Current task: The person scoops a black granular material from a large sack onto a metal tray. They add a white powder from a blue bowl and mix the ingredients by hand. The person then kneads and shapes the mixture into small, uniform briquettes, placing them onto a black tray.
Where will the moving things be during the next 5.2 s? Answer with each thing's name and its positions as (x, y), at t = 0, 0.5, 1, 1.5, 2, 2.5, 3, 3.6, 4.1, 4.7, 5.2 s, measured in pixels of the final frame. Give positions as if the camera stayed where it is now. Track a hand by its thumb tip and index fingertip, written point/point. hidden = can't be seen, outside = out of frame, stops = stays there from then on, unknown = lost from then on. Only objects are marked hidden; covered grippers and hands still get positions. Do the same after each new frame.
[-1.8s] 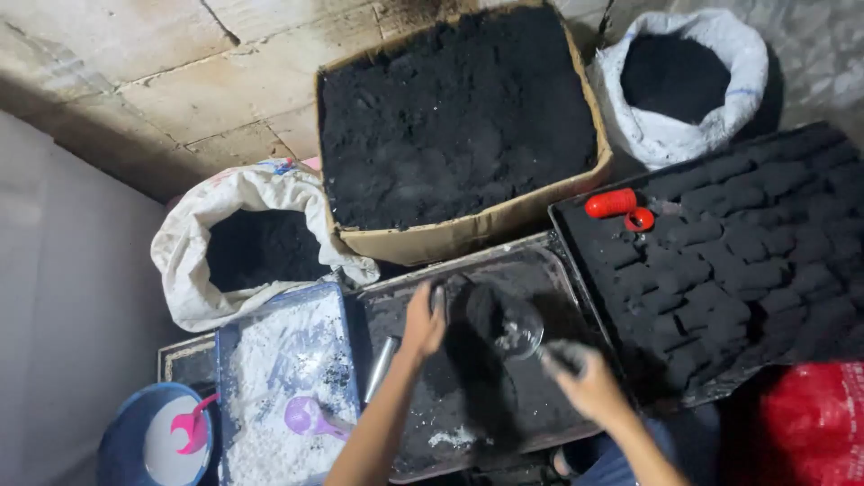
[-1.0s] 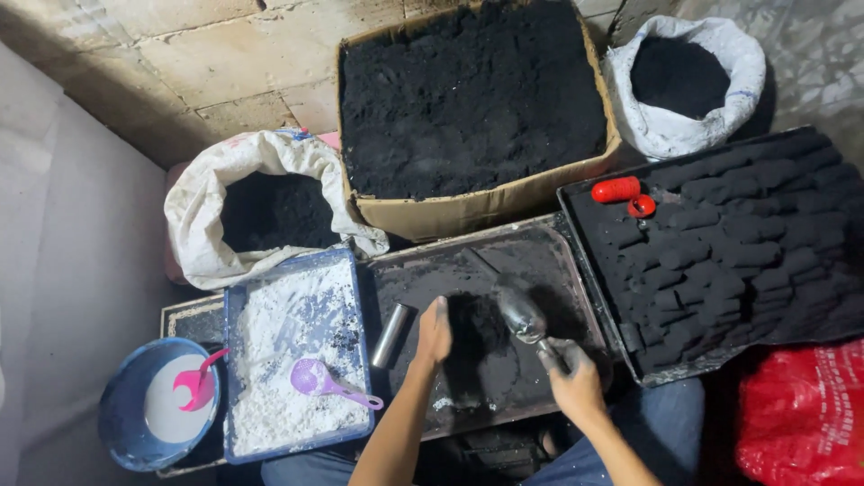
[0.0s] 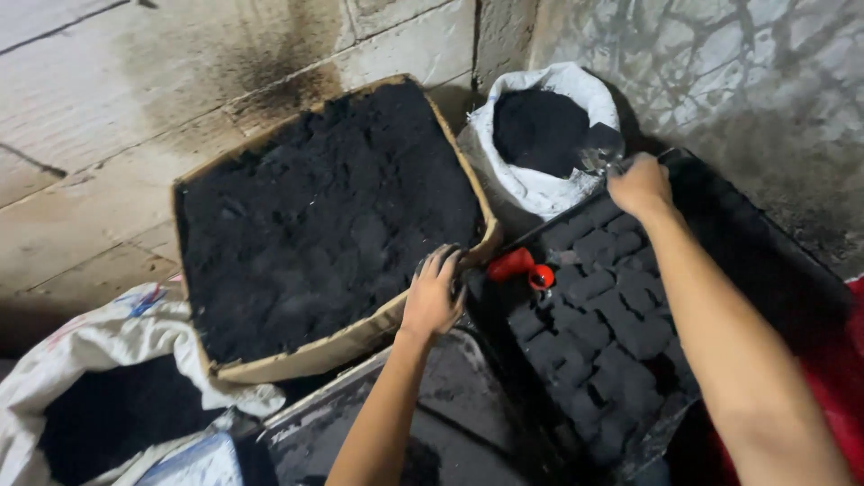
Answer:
metal scoop: (602, 153) (599, 143) (585, 138) (579, 141) (613, 124) (526, 235) (452, 441) (446, 451) (446, 276) (413, 244) (413, 244)
mound of black powder mixture: (406, 462) (406, 462) (406, 462) (406, 462) (406, 462) (406, 462) (406, 462) (406, 462) (396, 464) (383, 471) (383, 484)
left hand: (465, 285)/(461, 249) (491, 250)/(484, 217) (497, 235)/(493, 205) (489, 221)/(484, 200) (483, 237)/(476, 213) (422, 326)/(411, 300) (346, 444)/(350, 420) outside/(333, 478) (390, 479)/(383, 446) outside/(338, 461) outside/(360, 463)
right hand: (614, 168)/(627, 168) (611, 165)/(610, 166) (597, 150)/(600, 147) (589, 150)/(592, 148) (624, 145)/(629, 140) (547, 264)/(556, 255) (486, 470)/(489, 462) outside/(484, 468) (458, 305)/(460, 296) (385, 477)/(381, 449) outside/(363, 476)

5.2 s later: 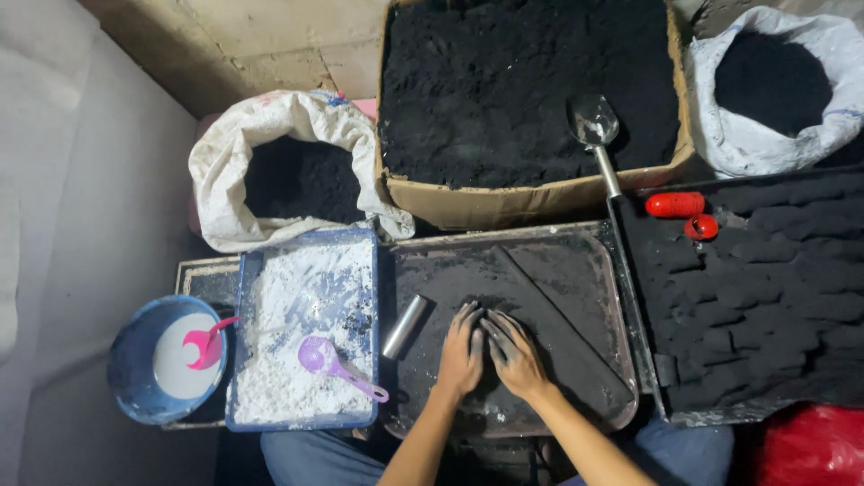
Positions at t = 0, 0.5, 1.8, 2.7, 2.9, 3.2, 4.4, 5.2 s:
blue bowl: (169, 360) (169, 360) (169, 360) (169, 360) (169, 360) (169, 360) (280, 353) (490, 357)
pink plastic scoop: (205, 344) (205, 344) (205, 344) (205, 344) (205, 344) (205, 344) (205, 344) (525, 324)
left hand: (478, 331)/(481, 310) (473, 357)/(476, 333) (461, 365)/(465, 342) (486, 337)/(481, 325) (484, 344)/(485, 323) (419, 330)/(418, 319) (229, 410)/(210, 390) (421, 375)/(400, 343)
right hand: (491, 341)/(483, 320) (487, 368)/(484, 338) (497, 366)/(495, 344) (504, 325)/(511, 322) (503, 328)/(513, 324) (503, 340)/(507, 329) (384, 413)/(382, 376) (547, 385)/(549, 374)

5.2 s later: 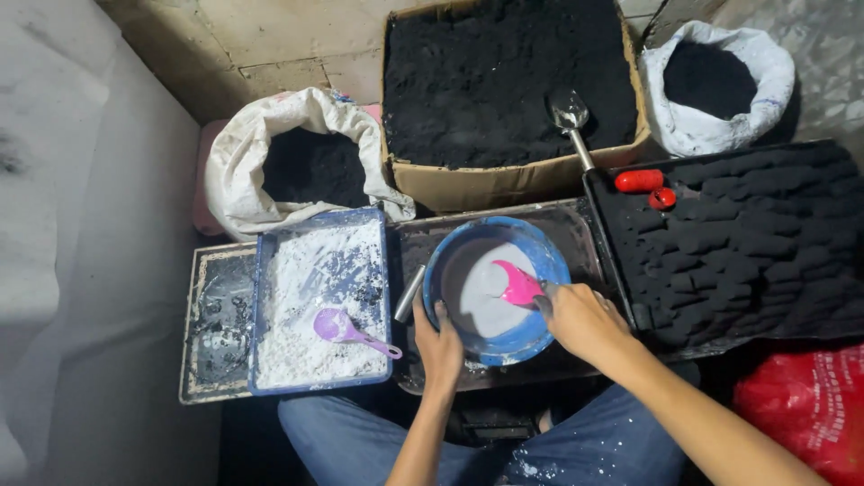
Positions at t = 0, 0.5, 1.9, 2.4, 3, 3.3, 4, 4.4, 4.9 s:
blue bowl: (495, 290) (480, 285) (442, 244) (440, 238) (454, 254) (460, 257) (471, 261) stops
pink plastic scoop: (518, 285) (502, 259) (467, 264) (473, 221) (493, 259) (502, 267) stops
left hand: (439, 304)/(418, 285) (428, 298)/(410, 279) (392, 265)/(377, 247) (389, 262)/(370, 243) (415, 287)/(395, 265) (424, 291)/(404, 266) (432, 297)/(419, 267) stops
right hand: (545, 308)/(545, 304) (530, 292)/(529, 287) (484, 288)/(492, 280) (509, 251)/(515, 248) (518, 292)/(526, 284) (527, 294)/(526, 282) (532, 308)/(537, 296) (532, 307)/(535, 292) (529, 304)/(531, 287)

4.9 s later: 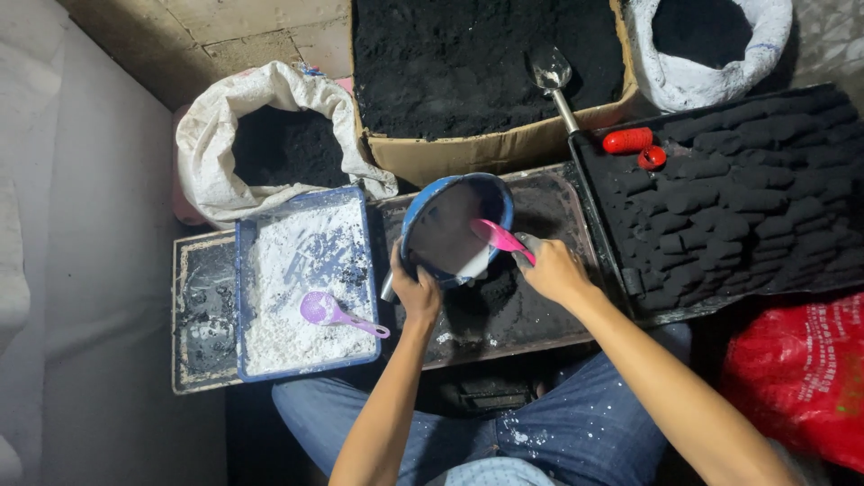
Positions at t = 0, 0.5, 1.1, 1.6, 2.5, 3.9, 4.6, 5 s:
blue bowl: (456, 228) (456, 228) (451, 223) (442, 213) (430, 216) (167, 333) (182, 338) (182, 338)
pink plastic scoop: (498, 236) (498, 236) (534, 226) (510, 268) (507, 276) (201, 336) stops
left hand: (416, 269)/(399, 240) (417, 267)/(399, 239) (413, 263)/(394, 237) (397, 242)/(375, 221) (387, 245)/(364, 231) (141, 384)/(138, 386) (145, 413)/(133, 419) (177, 385)/(166, 392)
right hand: (516, 273)/(519, 255) (517, 269)/(518, 253) (544, 255)/(551, 250) (520, 290)/(529, 287) (526, 299)/(531, 294) (503, 325)/(517, 301) (513, 332)/(531, 310) (515, 312)/(527, 303)

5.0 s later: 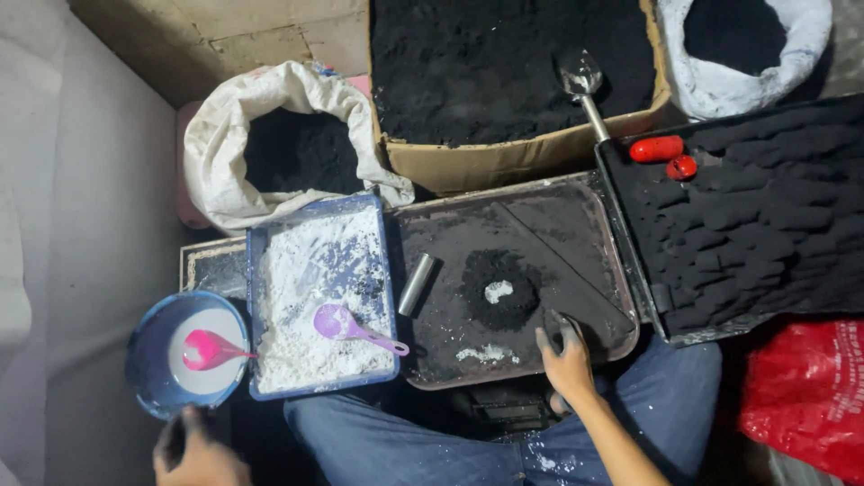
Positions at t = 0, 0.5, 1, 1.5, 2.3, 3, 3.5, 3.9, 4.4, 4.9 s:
mound of black powder mixture: (498, 290) (500, 288) (504, 286) (501, 282) (488, 290) (481, 286) (477, 291) (489, 283) stops
left hand: (186, 409)/(174, 416) (457, 301)/(453, 290) (476, 278)/(488, 261) (469, 274)/(498, 262) (455, 324)/(448, 316) (456, 291)/(448, 278) (430, 295)/(420, 294) (486, 281)/(472, 264) (478, 281)/(459, 272) (471, 263)/(463, 261)
right hand: (540, 330)/(551, 320) (511, 305)/(535, 277) (535, 272)/(523, 267) (530, 277)/(512, 263) (508, 261)/(494, 260) (489, 305)/(476, 285) (488, 285)/(498, 272) (496, 320)/(488, 267) (487, 296)/(482, 287) (495, 310)/(495, 270)

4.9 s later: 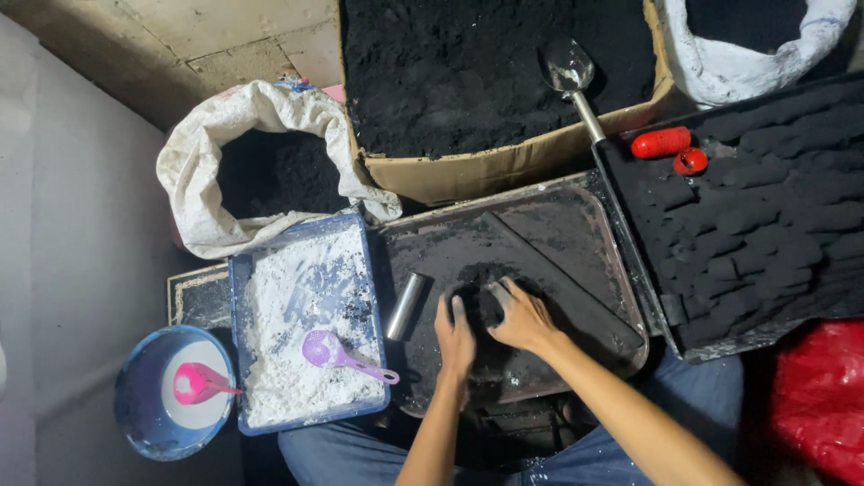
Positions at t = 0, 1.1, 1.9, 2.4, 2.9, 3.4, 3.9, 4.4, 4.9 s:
mound of black powder mixture: (479, 300) (512, 301) (506, 308) (495, 297) (500, 298) (505, 299) (477, 308) (485, 302) (490, 304)
left hand: (455, 290)/(451, 283) (502, 320)/(493, 296) (490, 313)/(490, 288) (489, 286)/(487, 295) (492, 294)/(488, 296) (484, 308)/(486, 278) (455, 296)/(410, 282) (464, 304)/(468, 291) (474, 314)/(471, 288)
right hand: (490, 331)/(490, 287) (538, 299)/(548, 290) (496, 355)/(528, 289) (488, 336)/(497, 283) (509, 311)/(517, 290) (510, 320)/(522, 275) (486, 336)/(477, 308) (496, 314)/(500, 292) (515, 302)/(509, 286)

